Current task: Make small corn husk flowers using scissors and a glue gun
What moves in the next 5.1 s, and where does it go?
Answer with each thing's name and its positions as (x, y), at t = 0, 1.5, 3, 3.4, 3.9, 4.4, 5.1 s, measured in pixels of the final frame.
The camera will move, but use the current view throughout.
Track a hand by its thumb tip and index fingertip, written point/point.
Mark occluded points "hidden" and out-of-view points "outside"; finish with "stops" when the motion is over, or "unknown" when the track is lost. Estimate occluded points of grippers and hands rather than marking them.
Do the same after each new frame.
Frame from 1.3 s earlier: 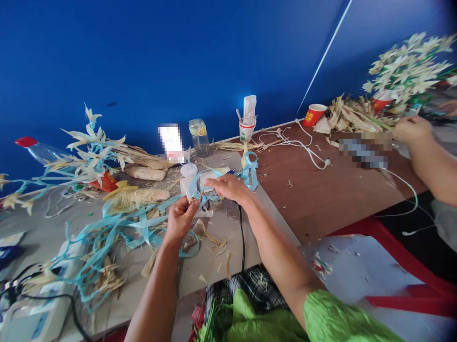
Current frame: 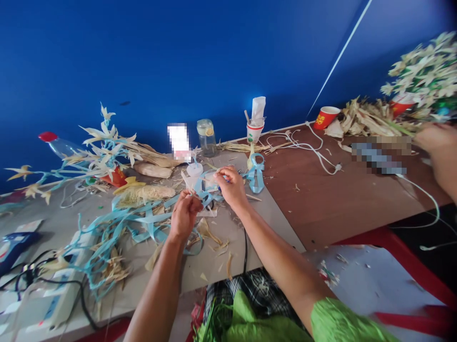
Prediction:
small corn husk flower: (189, 184) (186, 186) (199, 187) (185, 183) (176, 182) stops
light blue ribbon strip: (203, 187) (200, 186) (207, 182) (195, 184) (195, 183) (206, 170) (214, 175)
left hand: (192, 194)/(195, 195) (191, 195)/(190, 194) (199, 197)/(196, 195) (188, 192)/(185, 190) (182, 191)/(179, 190) stops
right hand: (215, 174)/(215, 179) (207, 181)/(208, 185) (214, 174)/(212, 177) (215, 176)/(213, 179) (223, 179)/(215, 178) (226, 167)/(224, 169) (231, 176)/(234, 178)

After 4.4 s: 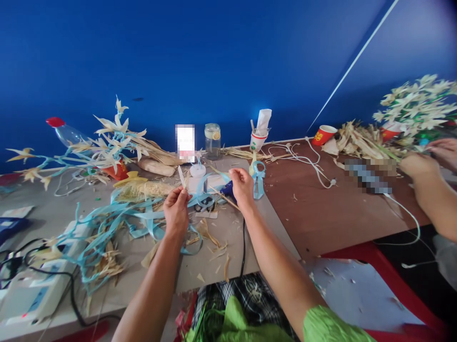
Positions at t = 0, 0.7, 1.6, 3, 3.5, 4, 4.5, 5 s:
blue hot glue gun: (228, 190) (228, 190) (225, 194) (211, 194) (222, 187) (211, 194) (206, 200) (207, 202)
light blue ribbon strip: (214, 171) (220, 177) (198, 185) stops
right hand: (232, 170)/(229, 172) (234, 180)/(236, 182) (230, 199)/(236, 189) (220, 201)/(210, 195) (224, 188)/(216, 188) (210, 206)/(206, 198) (206, 209)/(207, 208) (206, 210)/(208, 210)

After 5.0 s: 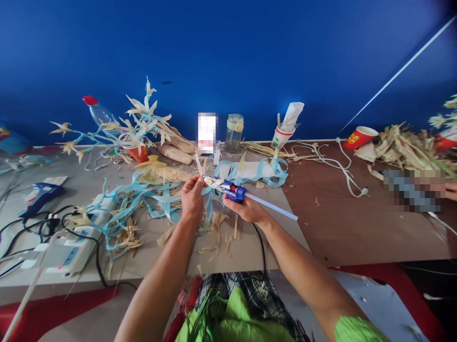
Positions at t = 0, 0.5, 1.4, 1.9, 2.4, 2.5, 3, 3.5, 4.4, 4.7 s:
small corn husk flower: (201, 168) (201, 168) (203, 169) (206, 169) (208, 169) (208, 169) (211, 170) (224, 177) (224, 183) (228, 177)
blue hot glue gun: (231, 191) (231, 190) (242, 177) (244, 177) (244, 177) (244, 176) (245, 176) (252, 175) stops
left hand: (204, 178)/(203, 176) (205, 178)/(203, 176) (208, 179)/(205, 179) (209, 179)/(206, 179) (210, 180)/(207, 179) (211, 180)/(207, 179) (213, 181)/(210, 180) (226, 186)/(222, 184) (222, 188)/(225, 188) (226, 190)/(230, 185)
right hand: (223, 200)/(225, 201) (225, 199)/(225, 201) (235, 185)/(237, 182) (240, 185)/(246, 181) (240, 188)/(247, 181) (240, 187)/(247, 182) (245, 176)/(247, 170) (226, 183)/(224, 183) (225, 186)/(226, 188) (227, 184)/(228, 184)

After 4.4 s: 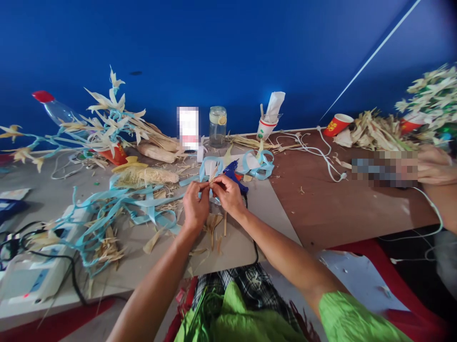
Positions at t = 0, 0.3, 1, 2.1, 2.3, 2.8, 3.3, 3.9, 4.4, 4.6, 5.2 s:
left hand: (208, 187)/(211, 186) (212, 188)/(216, 183) (209, 186)/(206, 189) (216, 188)/(216, 192) (215, 187)/(215, 192) (208, 184)/(211, 189) (208, 184)/(206, 185) (210, 186)/(209, 186) (215, 189)/(212, 189) stops
right hand: (210, 184)/(212, 186) (213, 182)/(214, 182) (209, 185)/(216, 186) (228, 167)/(231, 175) (241, 159)/(239, 173) (225, 177)/(221, 174) (221, 179)/(218, 177) (213, 184)/(212, 182) (212, 187)/(212, 182) (212, 188)/(212, 181) (215, 185)/(213, 183)

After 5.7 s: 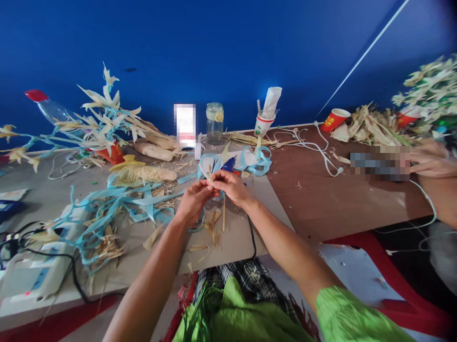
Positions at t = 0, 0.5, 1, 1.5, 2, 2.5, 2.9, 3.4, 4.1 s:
small corn husk flower: (208, 176) (208, 177) (191, 169) (188, 168) (182, 167) (179, 167) (182, 166) stops
blue hot glue gun: (229, 165) (229, 165) (229, 165) (225, 171) (228, 161) (219, 173) (214, 181) (207, 186) (208, 186)
left hand: (214, 187)/(213, 185) (212, 186)/(211, 187) (200, 178)/(199, 181) (193, 177)/(194, 179) (188, 175)/(190, 179) (187, 175)/(187, 180) (188, 175)/(191, 178) stops
right hand: (211, 183)/(213, 181) (211, 185)/(214, 181) (229, 167)/(229, 166) (227, 181)/(235, 174) (233, 164)/(233, 166) (226, 182)/(221, 180) (214, 188)/(213, 189) (209, 192)/(210, 191) (210, 191)/(212, 192)

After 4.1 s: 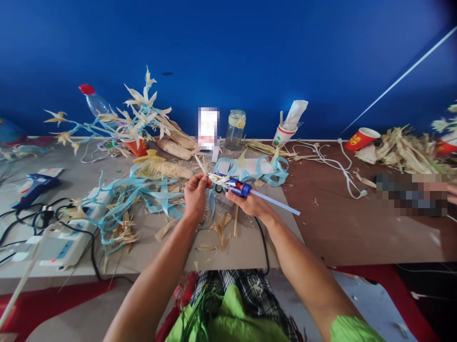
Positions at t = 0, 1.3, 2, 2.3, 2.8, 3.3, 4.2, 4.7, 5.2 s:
blue hot glue gun: (236, 187) (237, 188) (234, 189) (235, 189) (245, 181) (244, 181) (245, 181) (246, 176) (243, 175)
right hand: (226, 193)/(227, 194) (226, 195)/(224, 193) (225, 194)/(223, 189) (225, 194)/(223, 191) (232, 187)/(238, 197) (233, 186)/(238, 196) (234, 186)/(238, 196) (236, 180)/(239, 185) (240, 184)/(246, 178)

